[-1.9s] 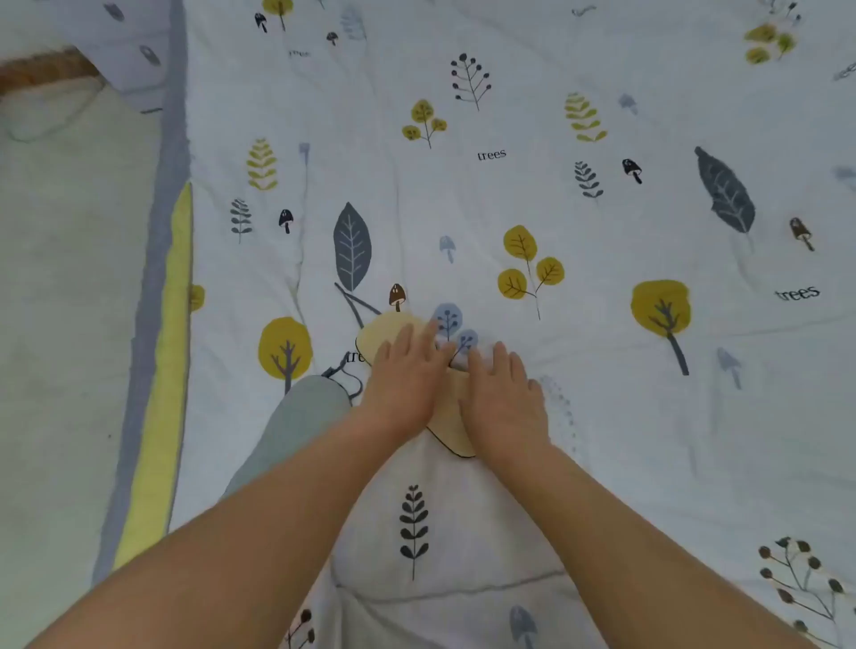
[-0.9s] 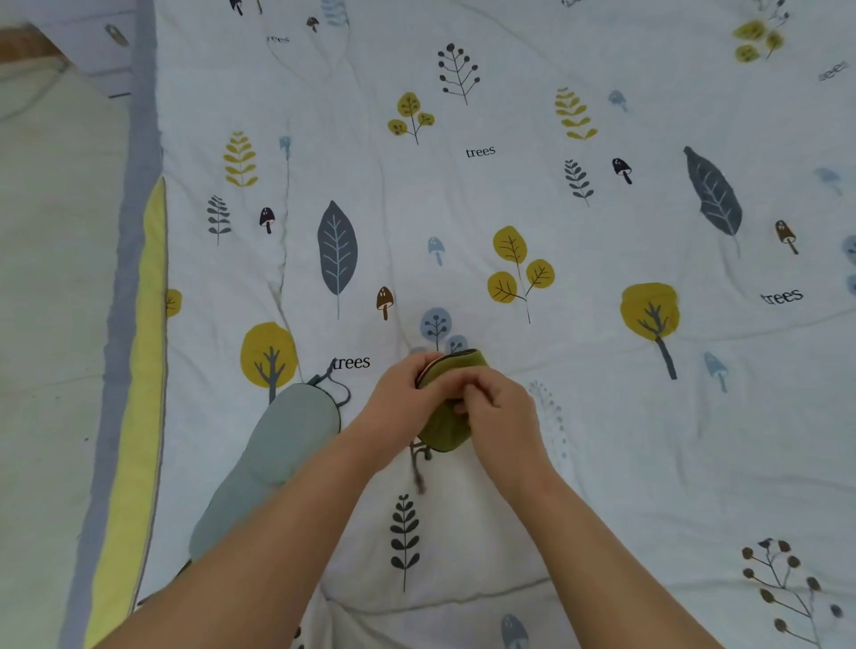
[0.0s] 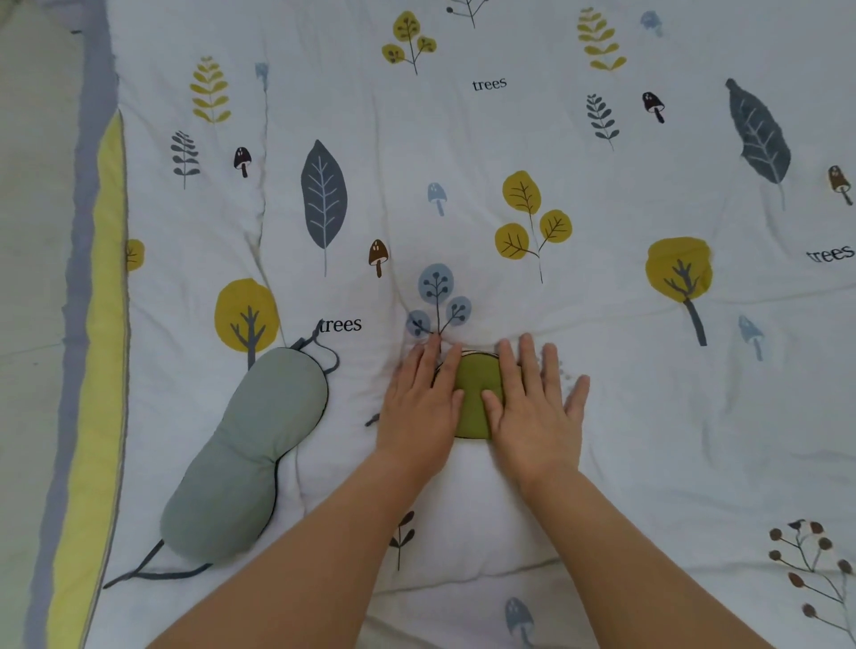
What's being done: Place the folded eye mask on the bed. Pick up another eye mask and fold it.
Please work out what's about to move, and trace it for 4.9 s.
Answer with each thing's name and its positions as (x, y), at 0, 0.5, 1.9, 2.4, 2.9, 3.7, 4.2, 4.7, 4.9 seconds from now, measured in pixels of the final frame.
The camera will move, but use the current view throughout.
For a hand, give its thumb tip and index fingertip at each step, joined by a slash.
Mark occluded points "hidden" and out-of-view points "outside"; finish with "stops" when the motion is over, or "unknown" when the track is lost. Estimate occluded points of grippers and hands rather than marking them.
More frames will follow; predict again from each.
green and beige eye mask: (476, 395) (524, 387) (611, 376) stops
grey and pink eye mask: (246, 452) (246, 452) (246, 452) (257, 429) (264, 447) (396, 401) (349, 427) (411, 403) (434, 406)
left hand: (459, 384)/(453, 337) (502, 361)/(494, 360) (404, 400)/(398, 397) (236, 455)/(220, 447) (245, 465)/(208, 453) (320, 399)/(309, 379) (322, 369)/(337, 377) (383, 412)/(373, 384) (305, 392)/(311, 381)
right hand: (489, 384)/(509, 336) (545, 366)/(553, 376) (441, 390)/(448, 379) (294, 407)/(296, 388) (269, 433)/(262, 383) (444, 367)/(456, 339) (354, 424)/(326, 383) (432, 363)/(435, 382) (457, 369)/(463, 377)

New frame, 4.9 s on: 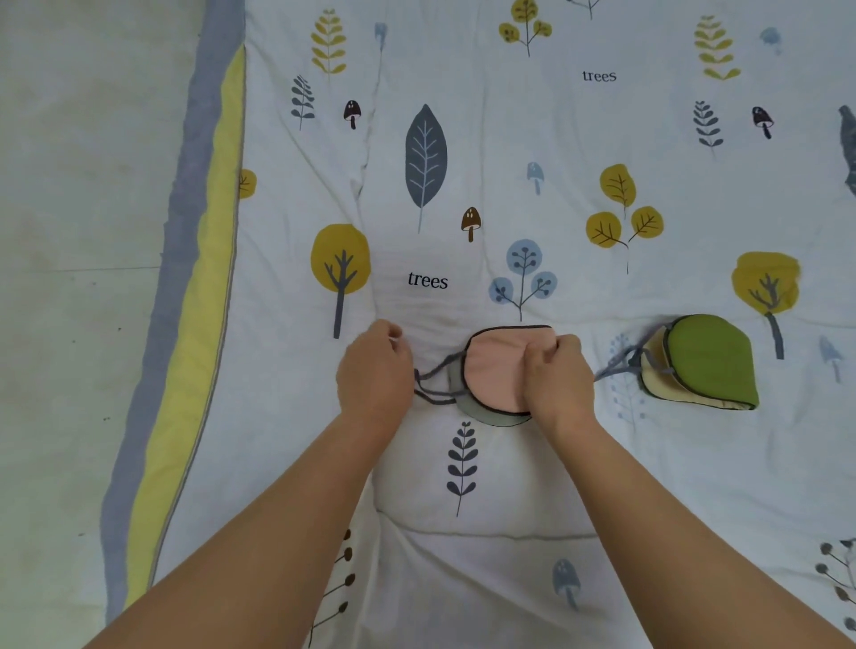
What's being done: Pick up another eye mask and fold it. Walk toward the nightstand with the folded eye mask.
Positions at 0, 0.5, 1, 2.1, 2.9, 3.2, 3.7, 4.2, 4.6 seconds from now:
green and beige eye mask: (702, 363) (702, 363) (702, 363) (702, 363) (670, 429) (626, 509) outside hidden hidden
grey and pink eye mask: (506, 372) (492, 388) (504, 391) (737, 360) (712, 386) (776, 432) hidden hidden hidden
left hand: (393, 336)/(396, 329) (476, 372)/(473, 326) (483, 355)/(462, 351) (707, 313)/(701, 313) (675, 339)/(660, 343) (687, 348)/(691, 348) unknown
right hand: (538, 340)/(539, 349) (489, 382)/(517, 335) (520, 354)/(531, 313) (769, 327)/(776, 318) (706, 347)/(720, 351) (755, 358)/(768, 357) unknown

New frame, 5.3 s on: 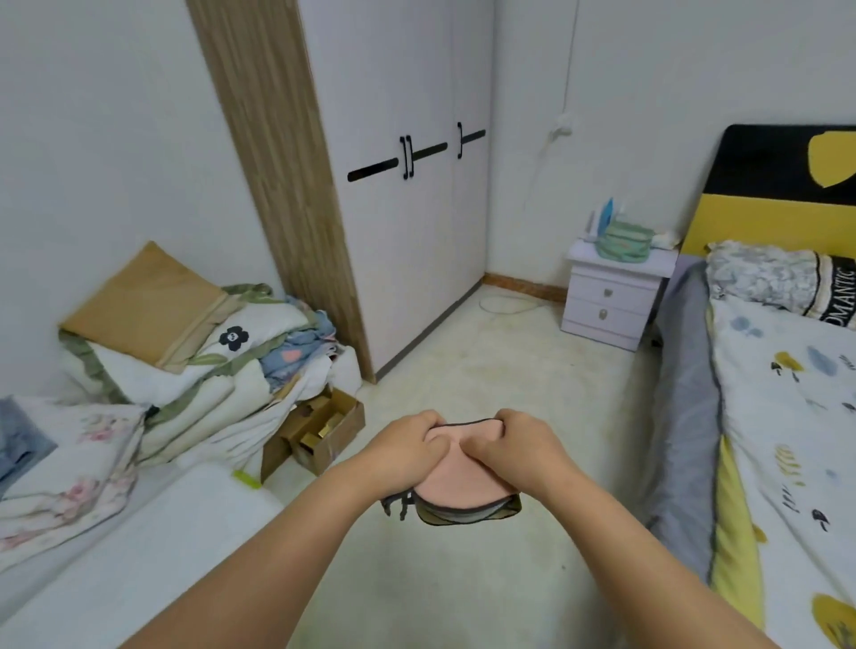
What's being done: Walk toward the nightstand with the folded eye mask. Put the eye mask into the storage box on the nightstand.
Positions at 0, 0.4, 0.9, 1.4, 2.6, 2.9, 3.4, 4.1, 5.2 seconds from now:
green and beige eye mask: (465, 515) (458, 383) (468, 295) (529, 254) (591, 204) (616, 200) (627, 202) hidden hidden
grey and pink eye mask: (461, 470) (458, 357) (474, 281) (534, 244) (596, 198) (620, 195) (630, 197) (633, 220) (622, 250)
left hand: (442, 432)/(449, 427) (444, 330)/(453, 331) (468, 259)/(477, 264) (530, 228)/(535, 233) (596, 187)/(599, 192) (617, 186)/(619, 192) (628, 189)/(631, 193) (632, 212)/(634, 216) (619, 246)/(619, 250)
right hand: (463, 434)/(483, 434) (461, 330)/(478, 336) (482, 260)/(491, 268) (541, 227)/(550, 232) (601, 187)/(609, 192) (625, 185)/(631, 188) (635, 187)/(642, 194) (636, 212)/(645, 217) (629, 248)/(628, 249)

